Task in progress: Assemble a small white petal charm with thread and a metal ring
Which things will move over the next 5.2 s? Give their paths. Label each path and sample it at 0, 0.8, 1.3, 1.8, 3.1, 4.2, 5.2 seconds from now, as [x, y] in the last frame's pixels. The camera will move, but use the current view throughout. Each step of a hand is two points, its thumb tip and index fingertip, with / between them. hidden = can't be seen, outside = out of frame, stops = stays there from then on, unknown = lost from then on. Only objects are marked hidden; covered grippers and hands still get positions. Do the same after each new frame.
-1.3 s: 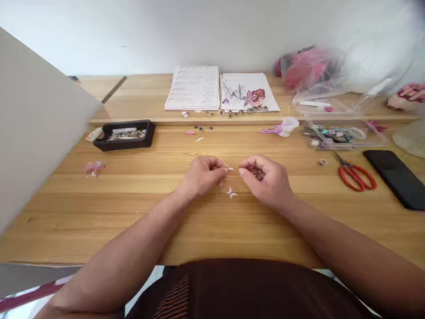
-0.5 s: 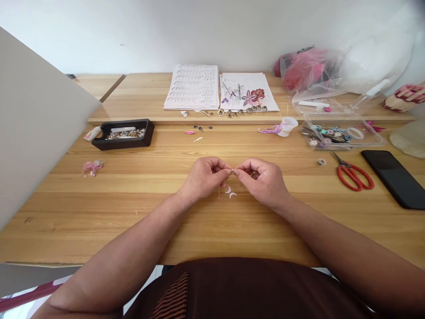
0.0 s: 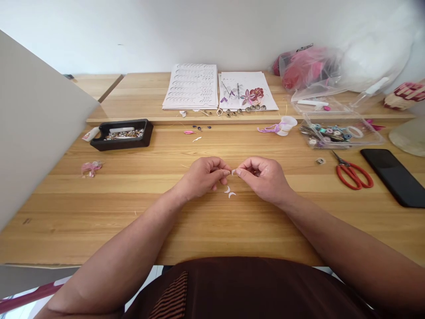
left hand: [229, 172]/[229, 175] [228, 176]/[232, 175] [224, 173]/[231, 174] [221, 171]/[231, 166] [227, 173]/[227, 175] [233, 171]/[228, 175] [235, 169]/[230, 172]

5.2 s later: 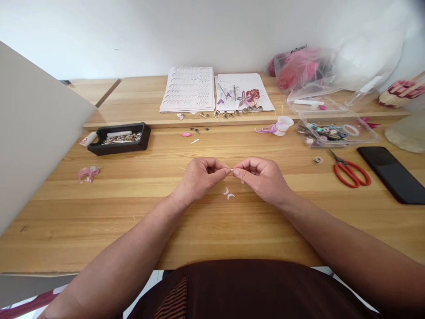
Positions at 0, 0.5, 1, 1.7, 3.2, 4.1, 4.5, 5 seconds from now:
small white petal on thin wire: [232, 170] [232, 171] [232, 171] [232, 172] [231, 168] [177, 128] [183, 129] [205, 144]
thin yellow thread: hidden hidden hidden hidden hidden [189, 172] [195, 164] [221, 158]
left hand: [233, 171]/[228, 174] [234, 172]/[229, 174] [233, 171]/[229, 173] [232, 171]/[231, 172] [231, 167]/[226, 171] [174, 128]/[175, 131] [180, 131]/[180, 134] [204, 144]/[203, 148]
right hand: [232, 171]/[234, 173] [233, 170]/[237, 174] [233, 170]/[237, 174] [234, 171]/[238, 174] [234, 168]/[236, 172] [190, 171]/[193, 170] [198, 165]/[200, 167] [224, 163]/[222, 160]

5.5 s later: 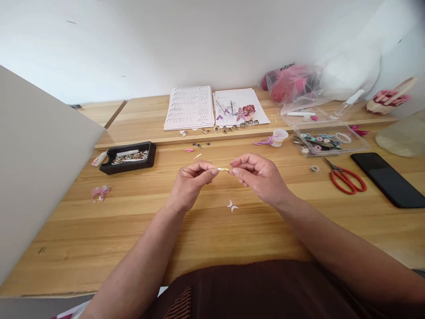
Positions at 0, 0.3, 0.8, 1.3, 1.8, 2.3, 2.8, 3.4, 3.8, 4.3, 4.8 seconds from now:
small white petal on thin wire: [221, 169] [229, 177] [229, 177] [229, 178] [229, 178] [222, 171] [217, 166] [224, 172] stops
left hand: [219, 170]/[216, 172] [227, 176]/[226, 179] [226, 177]/[225, 179] [227, 177]/[226, 180] [228, 177]/[226, 179] [223, 172]/[219, 176] [219, 167]/[215, 170] [226, 172]/[221, 176] [228, 173]/[223, 177] [224, 170]/[220, 175] [228, 172]/[223, 177]
right hand: [232, 170]/[232, 167] [232, 169]/[234, 166] [229, 173]/[230, 169] [229, 175]/[228, 169] [229, 175]/[227, 170] [231, 177]/[227, 168] [231, 175]/[231, 177] [232, 175]/[227, 177] [231, 174]/[228, 175] [228, 173]/[229, 172] [227, 172]/[228, 170]

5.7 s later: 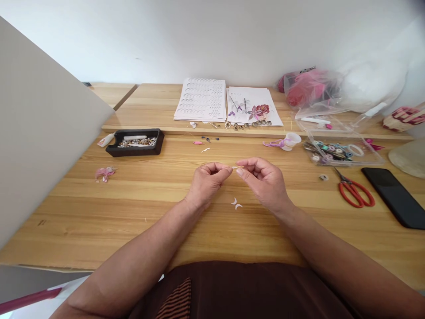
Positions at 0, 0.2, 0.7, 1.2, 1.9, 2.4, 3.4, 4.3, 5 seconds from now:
right hand: [237, 170]/[238, 165] [237, 172]/[239, 163] [240, 171]/[241, 173] [240, 173]/[243, 176] [235, 178]/[239, 161] [236, 178]/[236, 163] [243, 172]/[239, 174] [244, 172]/[236, 172] [242, 172]/[240, 175]

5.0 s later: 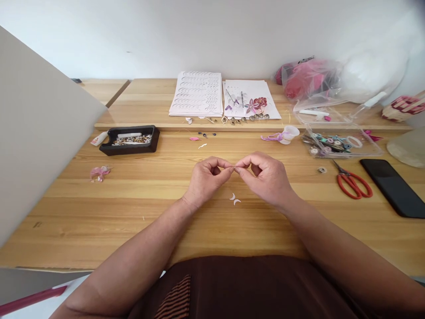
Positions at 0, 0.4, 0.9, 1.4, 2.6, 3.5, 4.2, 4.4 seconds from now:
left hand: [235, 168]/[231, 170] [239, 169]/[233, 172] [236, 169]/[232, 172] [232, 167]/[229, 170] [230, 160]/[231, 160] [238, 172]/[235, 171] [234, 172]/[233, 172] [233, 171]/[231, 174]

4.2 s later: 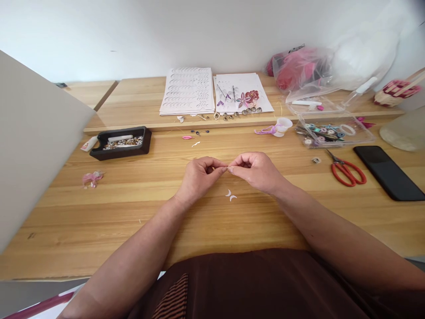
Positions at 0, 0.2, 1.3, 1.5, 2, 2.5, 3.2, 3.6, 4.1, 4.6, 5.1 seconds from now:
small white petal on thin wire: [227, 167] [226, 167] [224, 162] [224, 161] [225, 162] [222, 161] [221, 160] [226, 161] [228, 167] [219, 156] [220, 157]
left hand: [228, 168]/[227, 168] [227, 168]/[225, 170] [226, 163]/[221, 167] [225, 162]/[219, 166] [227, 163]/[220, 167] [222, 161]/[218, 164] [222, 160]/[218, 163] [227, 163]/[220, 167] [228, 167]/[223, 170] [221, 156]/[216, 161] [223, 156]/[217, 161]
right hand: [229, 170]/[231, 172] [228, 169]/[230, 170] [229, 167]/[228, 164] [232, 165]/[229, 164] [230, 161]/[229, 163] [231, 166]/[230, 168] [230, 168]/[230, 172] [229, 162]/[231, 166] [235, 160]/[234, 164] [227, 170]/[229, 174] [227, 169]/[227, 172]

